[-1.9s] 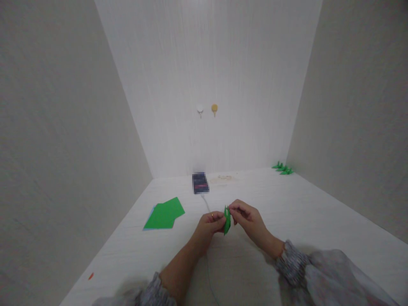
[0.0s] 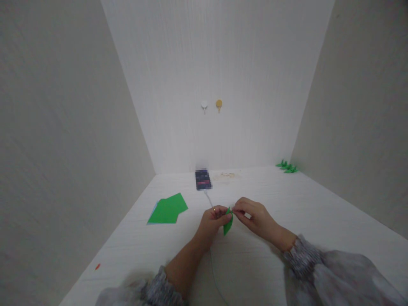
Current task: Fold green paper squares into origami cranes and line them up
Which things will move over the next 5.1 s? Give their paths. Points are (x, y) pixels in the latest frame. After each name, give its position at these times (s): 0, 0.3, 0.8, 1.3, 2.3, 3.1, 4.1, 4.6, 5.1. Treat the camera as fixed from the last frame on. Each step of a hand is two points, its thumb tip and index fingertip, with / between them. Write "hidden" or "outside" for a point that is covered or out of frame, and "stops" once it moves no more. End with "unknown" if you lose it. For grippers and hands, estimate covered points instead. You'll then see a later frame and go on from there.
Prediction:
green origami crane: (228, 222) (227, 222) (228, 222) (227, 221) (225, 220) (225, 225) (228, 223) (227, 211) (232, 217)

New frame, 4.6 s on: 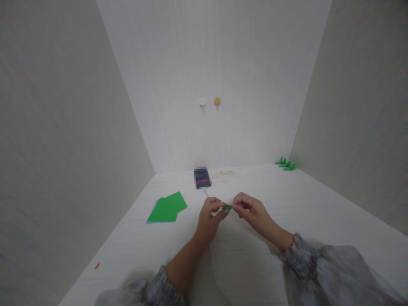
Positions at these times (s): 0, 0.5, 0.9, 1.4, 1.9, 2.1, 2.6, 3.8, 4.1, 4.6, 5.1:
green origami crane: (226, 208) (231, 213) (231, 218) (229, 214) (231, 214) (231, 214) (225, 212) (230, 215) stops
left hand: (228, 210)/(228, 207) (233, 212)/(231, 210) (232, 213)/(232, 212) (228, 211)/(230, 212) (230, 210)/(233, 211) (230, 210)/(232, 211) (226, 209)/(228, 208) (227, 212)/(227, 221) (226, 210)/(225, 219) (224, 209)/(222, 220) (220, 209)/(222, 224)
right hand: (233, 205)/(234, 209) (233, 205)/(236, 212) (232, 207)/(229, 206) (231, 207)/(233, 212) (234, 205)/(238, 212) (233, 206)/(237, 212) (232, 203)/(229, 212) (231, 211)/(235, 222) (234, 210)/(237, 219) (236, 209)/(242, 221) (237, 209)/(244, 222)

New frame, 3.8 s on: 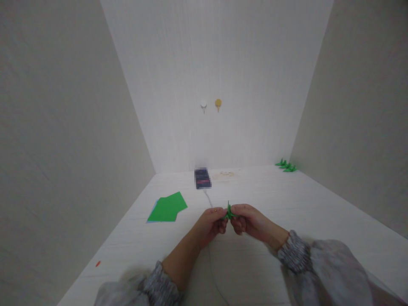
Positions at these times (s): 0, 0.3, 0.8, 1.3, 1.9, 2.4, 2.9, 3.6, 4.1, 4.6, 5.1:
left hand: (227, 210)/(227, 219) (226, 208)/(225, 217) (225, 207)/(222, 218) (220, 206)/(222, 221) (215, 204)/(219, 223) (220, 210)/(219, 219) (219, 210)/(216, 219) (218, 210)/(217, 217) (214, 200)/(222, 201) (223, 209)/(221, 206) (226, 205)/(225, 205)
right hand: (231, 210)/(235, 219) (233, 208)/(237, 217) (236, 208)/(242, 219) (236, 207)/(244, 219) (236, 207)/(242, 220) (238, 205)/(244, 216) (239, 205)/(244, 216) (240, 206)/(245, 215) (234, 208)/(241, 220) (237, 194)/(232, 209) (234, 207)/(226, 201)

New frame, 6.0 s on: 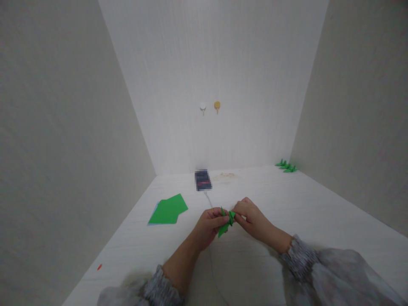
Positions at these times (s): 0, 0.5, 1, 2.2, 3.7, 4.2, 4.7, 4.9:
green origami crane: (228, 219) (229, 220) (229, 220) (228, 221) (227, 214) (232, 205) (232, 205) (236, 203)
left hand: (230, 219)/(231, 218) (230, 221)/(230, 218) (230, 221)/(231, 219) (229, 221)/(229, 218) (231, 218)/(230, 208) (228, 213)/(226, 213) (228, 213)/(227, 216) (225, 206)/(229, 212)
right hand: (232, 214)/(234, 223) (232, 212)/(236, 230) (233, 212)/(239, 230) (235, 211)/(236, 217) (231, 214)/(235, 215) (236, 206)/(241, 213) (236, 206)/(241, 212) (240, 202)/(244, 208)

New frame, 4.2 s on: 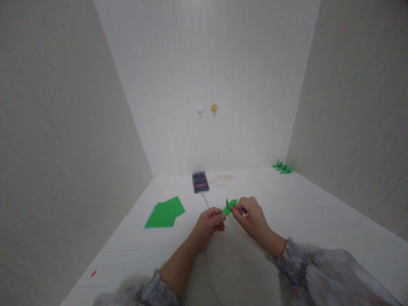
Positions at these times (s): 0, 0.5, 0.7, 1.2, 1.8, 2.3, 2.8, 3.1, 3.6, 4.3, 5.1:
green origami crane: (229, 207) (229, 207) (233, 205) (236, 209) (302, 181) (293, 171) (290, 170) stops
left hand: (225, 215)/(223, 215) (225, 215)/(224, 218) (222, 208)/(226, 214) (224, 214)/(226, 218) (234, 213)/(234, 218) (237, 207)/(237, 212) stops
right hand: (233, 208)/(237, 215) (233, 208)/(238, 214) (237, 204)/(241, 210) (243, 206)/(242, 210) (310, 180)/(308, 182) (299, 172)/(300, 173) unknown

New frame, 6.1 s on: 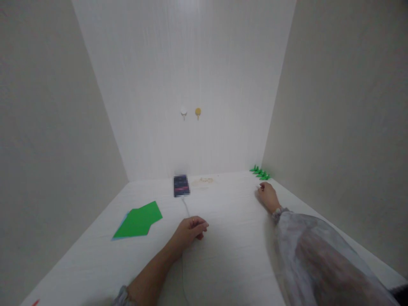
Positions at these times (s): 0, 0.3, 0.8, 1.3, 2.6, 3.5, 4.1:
green paper square: (145, 215) (145, 215) (145, 217) (143, 216) (201, 216) (206, 221) (206, 225)
left hand: (208, 223)/(207, 228) (199, 227)/(200, 230) (157, 222)/(155, 211) (145, 222)/(145, 222) (176, 219)/(181, 223) (187, 230)/(189, 225) (190, 234)/(189, 220)
right hand: (260, 189)/(259, 185) (235, 204)/(232, 200) (180, 232)/(174, 228) (186, 231)/(180, 232) (202, 219)/(200, 219) (207, 231)/(201, 224) (208, 232)/(202, 229)

